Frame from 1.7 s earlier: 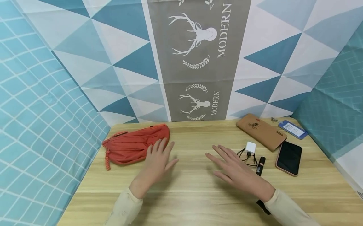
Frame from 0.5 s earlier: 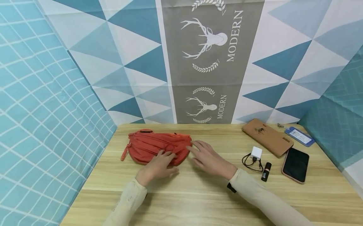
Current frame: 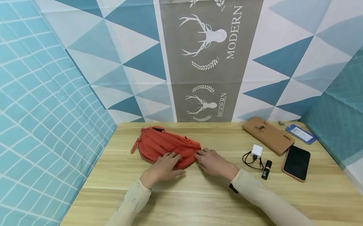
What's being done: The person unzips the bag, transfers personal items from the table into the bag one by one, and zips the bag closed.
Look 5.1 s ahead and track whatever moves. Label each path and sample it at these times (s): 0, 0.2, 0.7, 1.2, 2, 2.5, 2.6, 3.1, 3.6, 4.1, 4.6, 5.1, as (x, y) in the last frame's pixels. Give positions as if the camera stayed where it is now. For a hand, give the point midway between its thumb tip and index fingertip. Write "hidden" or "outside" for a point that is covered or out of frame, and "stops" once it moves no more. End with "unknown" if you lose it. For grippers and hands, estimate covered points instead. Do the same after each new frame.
red zippered waist bag: (167, 148) (170, 147) (179, 152) (184, 154) (193, 158) (196, 156) (195, 155) (192, 154) (192, 153) (194, 154) (193, 156) (194, 158)
left hand: (180, 165) (180, 164) (181, 149) (188, 151) (188, 165) (189, 164) (191, 164) (210, 168) (218, 170) (223, 171) (222, 175) (216, 165)
right hand: (193, 161) (194, 168) (190, 195) (187, 204) (219, 153) (223, 155) (223, 159) (221, 165) (221, 162) (223, 160) (222, 168) (223, 167)

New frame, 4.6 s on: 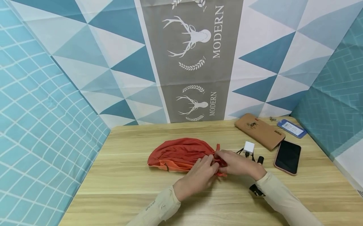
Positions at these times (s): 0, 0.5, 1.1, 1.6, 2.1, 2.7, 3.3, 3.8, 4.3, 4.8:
red zippered waist bag: (184, 156) (184, 158) (185, 157) (186, 158) (187, 158) (190, 159) (192, 155) (197, 153) (196, 154) (201, 156)
left hand: (213, 174) (208, 164) (197, 168) (188, 168) (175, 170) (158, 166) (149, 165) (176, 161) (188, 160) (190, 148)
right hand: (213, 166) (215, 165) (219, 168) (219, 170) (220, 170) (221, 169) (227, 162) (227, 157) (207, 164) (198, 175)

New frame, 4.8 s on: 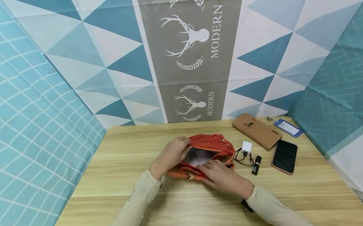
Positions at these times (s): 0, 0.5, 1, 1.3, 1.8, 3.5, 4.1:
left hand: (188, 148) (178, 140) (183, 145) (184, 147) (184, 148) stops
right hand: (196, 176) (196, 183) (197, 178) (202, 169) (220, 148) (286, 159) (291, 158)

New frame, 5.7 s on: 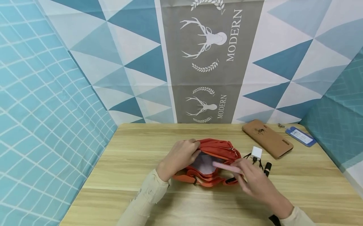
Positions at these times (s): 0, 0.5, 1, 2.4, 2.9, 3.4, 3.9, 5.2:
smartphone in pink case: (228, 168) (206, 171) (208, 164) (211, 168) (201, 163) (199, 161) hidden hidden
left hand: (196, 153) (196, 153) (199, 155) (200, 155) (195, 147) (190, 143) stops
right hand: (231, 172) (213, 172) (218, 162) (209, 175) (205, 174) (205, 170) (204, 166) (246, 163)

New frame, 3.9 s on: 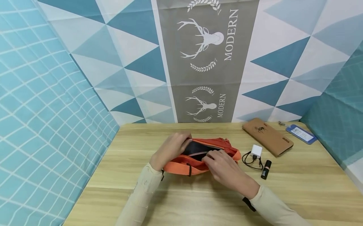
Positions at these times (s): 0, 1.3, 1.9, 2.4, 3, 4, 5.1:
white charger with black cable: (255, 154) (253, 151) (247, 151) (260, 143) (251, 134) (250, 129) (201, 148)
right hand: (202, 164) (245, 162) (245, 152) (257, 140) (253, 133) (255, 129) (204, 150)

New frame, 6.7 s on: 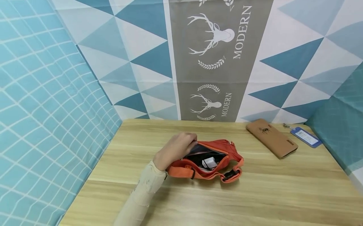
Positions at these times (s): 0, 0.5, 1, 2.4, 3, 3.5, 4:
left hand: (192, 145) (193, 145) (193, 145) (193, 145) (193, 144) (192, 145) (182, 153)

